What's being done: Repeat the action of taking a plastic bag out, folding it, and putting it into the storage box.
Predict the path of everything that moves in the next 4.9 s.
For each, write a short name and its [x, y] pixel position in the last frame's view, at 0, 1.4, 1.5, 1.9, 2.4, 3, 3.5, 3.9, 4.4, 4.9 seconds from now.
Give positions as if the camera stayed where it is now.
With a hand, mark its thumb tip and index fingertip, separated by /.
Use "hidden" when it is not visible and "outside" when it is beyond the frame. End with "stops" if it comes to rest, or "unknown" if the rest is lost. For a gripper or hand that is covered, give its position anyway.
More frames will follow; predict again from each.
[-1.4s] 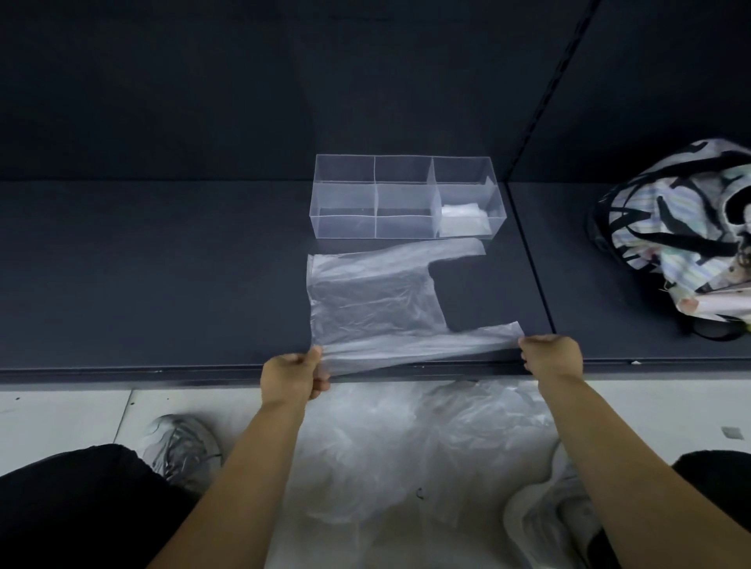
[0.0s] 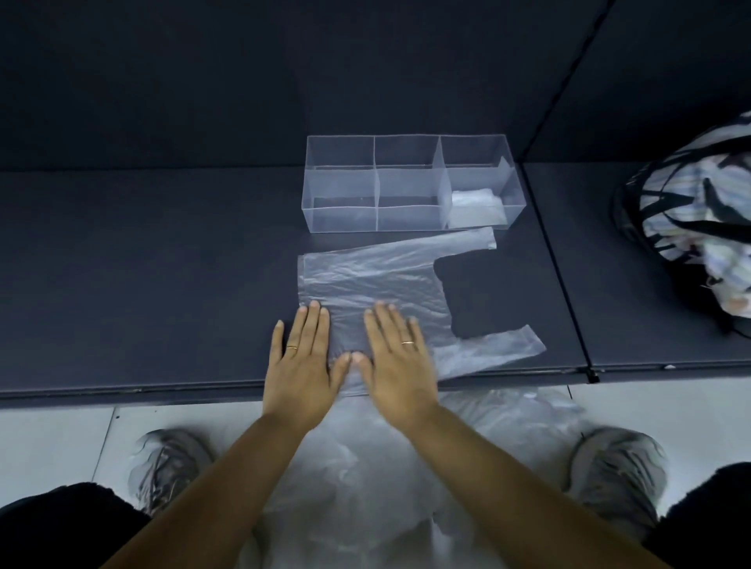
translucent white plastic bag: [385, 299] [376, 321] [379, 311] [378, 298] [376, 298] [377, 300] [377, 300] [413, 324] [409, 318] [416, 314]
left hand: [342, 352]/[318, 308] [296, 329]/[299, 327] [298, 308]/[298, 305] [298, 275]/[295, 284] [353, 315]/[330, 271] [359, 322]/[329, 273] [387, 349]/[375, 305] [388, 370]/[396, 371] [350, 327]/[350, 327] [352, 319]/[352, 294]
right hand: [359, 346]/[372, 304] [495, 346]/[493, 359] [498, 322]/[489, 334] [477, 274]/[485, 290] [478, 269]/[486, 281] [431, 287]/[450, 252] [423, 328]/[421, 330] [430, 382]/[444, 330] [452, 317]/[456, 328] [452, 305]/[454, 314]

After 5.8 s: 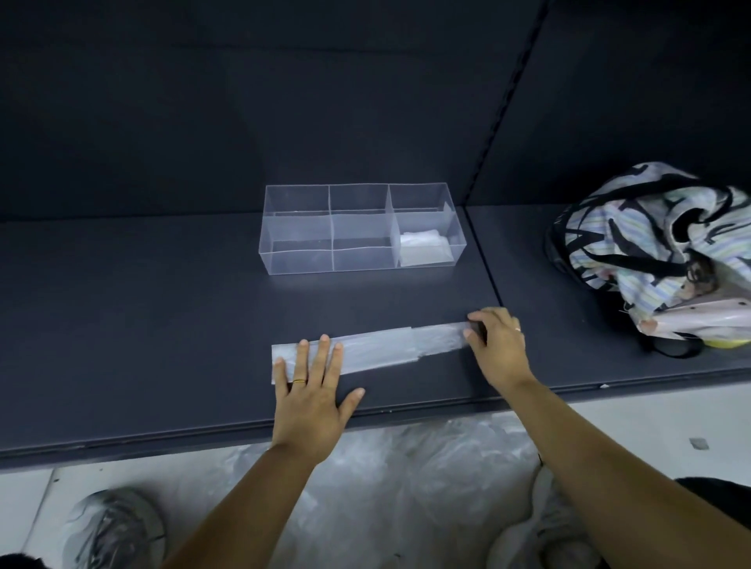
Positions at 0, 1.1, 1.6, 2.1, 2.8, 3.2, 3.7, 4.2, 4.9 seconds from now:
translucent white plastic bag: [375, 348] [375, 380] [362, 361] [355, 373] [349, 372] [353, 360] [352, 361] [344, 363] [347, 364]
left hand: [360, 381]/[335, 357] [455, 381]/[465, 357] [362, 345]/[377, 340] [315, 337]/[315, 343] [377, 396]/[386, 377] [347, 357]/[349, 380] [342, 370]/[339, 347] [350, 389]/[323, 335] [341, 364]/[303, 338]
right hand: [469, 329]/[471, 316] [475, 354]/[471, 361] [386, 382]/[386, 375] [394, 384]/[395, 376] [394, 378]/[392, 359] [358, 376]/[359, 372] [355, 367]/[359, 372] [364, 375]/[381, 368] [358, 369]/[366, 352]

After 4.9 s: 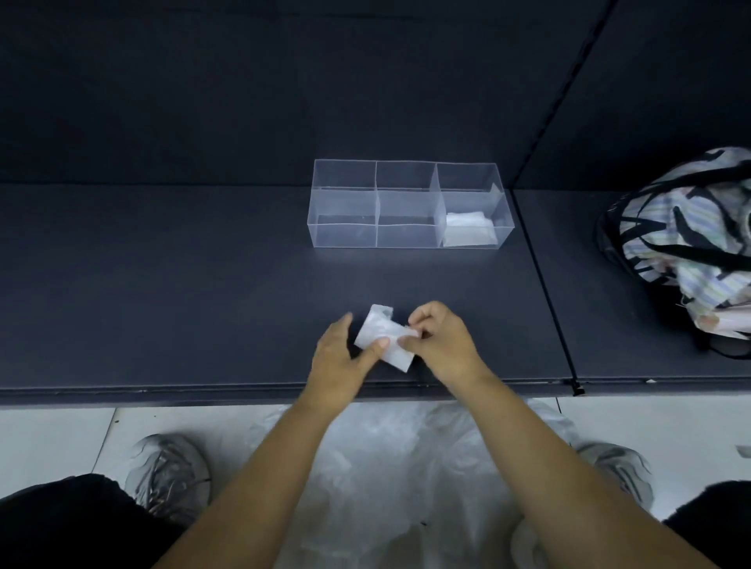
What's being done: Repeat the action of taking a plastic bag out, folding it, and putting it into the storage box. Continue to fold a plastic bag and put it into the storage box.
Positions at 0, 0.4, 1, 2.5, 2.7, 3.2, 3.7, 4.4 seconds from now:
translucent white plastic bag: [387, 338] [434, 269] [467, 224] stops
translucent white plastic bag: hidden hidden hidden [475, 419] [471, 394] [422, 346] [406, 353] [469, 389]
left hand: [383, 336]/[346, 309] [423, 265]/[419, 253] [412, 255]/[402, 220] [498, 382]/[438, 313] [438, 371]/[431, 374] [346, 313]/[374, 327] [370, 358]/[380, 380] [423, 322]/[424, 329]
right hand: [399, 342]/[409, 326] [448, 277]/[453, 283] [485, 223]/[508, 210] [472, 303]/[494, 340] [498, 298]/[511, 335] [560, 295]/[501, 297] [437, 365]/[436, 338] [499, 349]/[517, 349]

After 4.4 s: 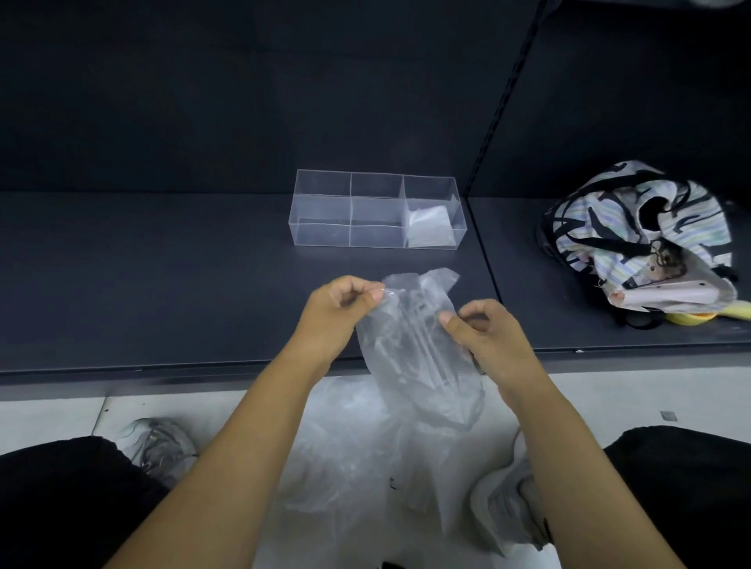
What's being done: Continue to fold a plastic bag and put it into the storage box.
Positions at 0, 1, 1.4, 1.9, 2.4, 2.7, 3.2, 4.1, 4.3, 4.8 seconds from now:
translucent white plastic bag: [419, 346] [406, 349] [385, 330] [359, 328] [359, 318] [362, 315] [365, 315] [371, 314] [379, 308] [375, 317]
left hand: [380, 292]/[381, 297] [326, 300]/[319, 305] [363, 258]/[361, 265] [303, 275]/[303, 281] [294, 271]/[291, 277] [292, 261]/[293, 272] [311, 339]/[310, 349] [306, 331]/[294, 333] [333, 328]/[325, 297] [340, 339]/[323, 306]
right hand: [440, 311]/[456, 312] [458, 263]/[456, 278] [439, 263]/[434, 283] [455, 251]/[430, 277] [451, 255]/[456, 260] [472, 259]/[468, 270] [442, 356]/[443, 357] [469, 326]/[479, 308] [342, 328]/[342, 302] [465, 328]/[480, 304]

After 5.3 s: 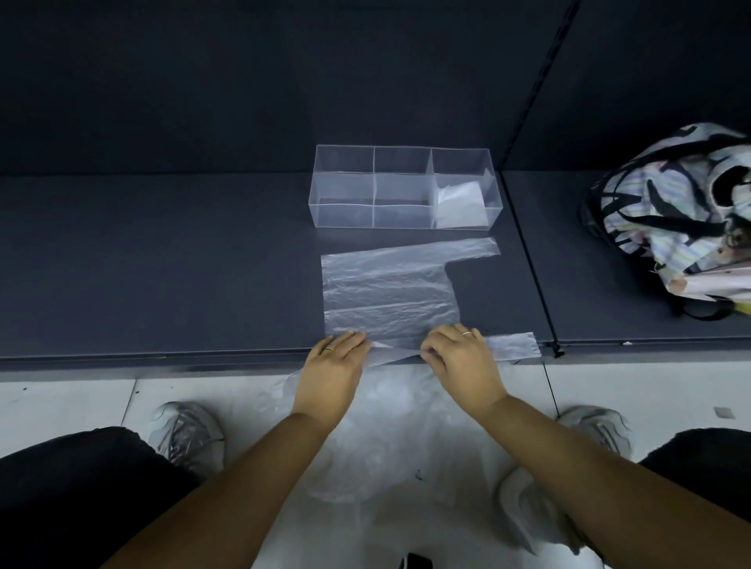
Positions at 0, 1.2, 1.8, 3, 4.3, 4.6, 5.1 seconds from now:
translucent white plastic bag: [397, 300] [385, 283] [384, 286] [390, 286] [402, 290] stops
left hand: [353, 372]/[366, 349] [318, 258]/[313, 271] [355, 294]/[338, 261] [387, 319]/[385, 293] [357, 292]/[357, 274] [406, 315]/[385, 280] [409, 316]/[391, 280]
right hand: [430, 360]/[430, 359] [484, 262]/[483, 274] [435, 246]/[444, 236] [442, 310]/[439, 318] [445, 277]/[442, 286] [461, 270]/[459, 273] [492, 274]/[494, 277]

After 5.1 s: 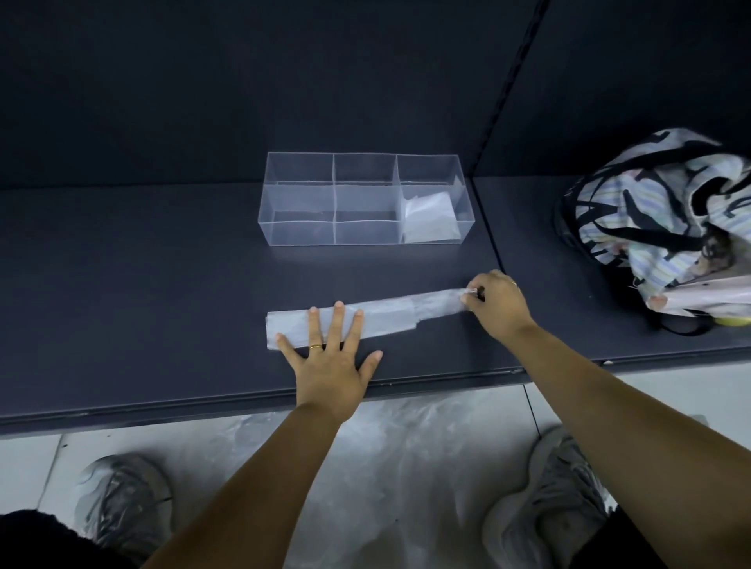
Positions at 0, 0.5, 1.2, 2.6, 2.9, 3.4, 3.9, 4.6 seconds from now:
translucent white plastic bag: [370, 318] [366, 339] [354, 329] [357, 332] [360, 319] [356, 318] [357, 317] [353, 336]
left hand: [377, 350]/[356, 306] [361, 376]/[355, 318] [361, 345]/[385, 337] [363, 359]/[379, 344] [357, 323]/[352, 342] [327, 296]/[326, 289] [365, 336]/[346, 288] [373, 354]/[319, 312]
right hand: [466, 294]/[468, 296] [458, 380]/[457, 367] [410, 293]/[383, 316] [397, 340]/[399, 327] [374, 343]/[369, 325] [368, 319]/[370, 323] [369, 327]/[386, 324] [366, 335]/[366, 325]

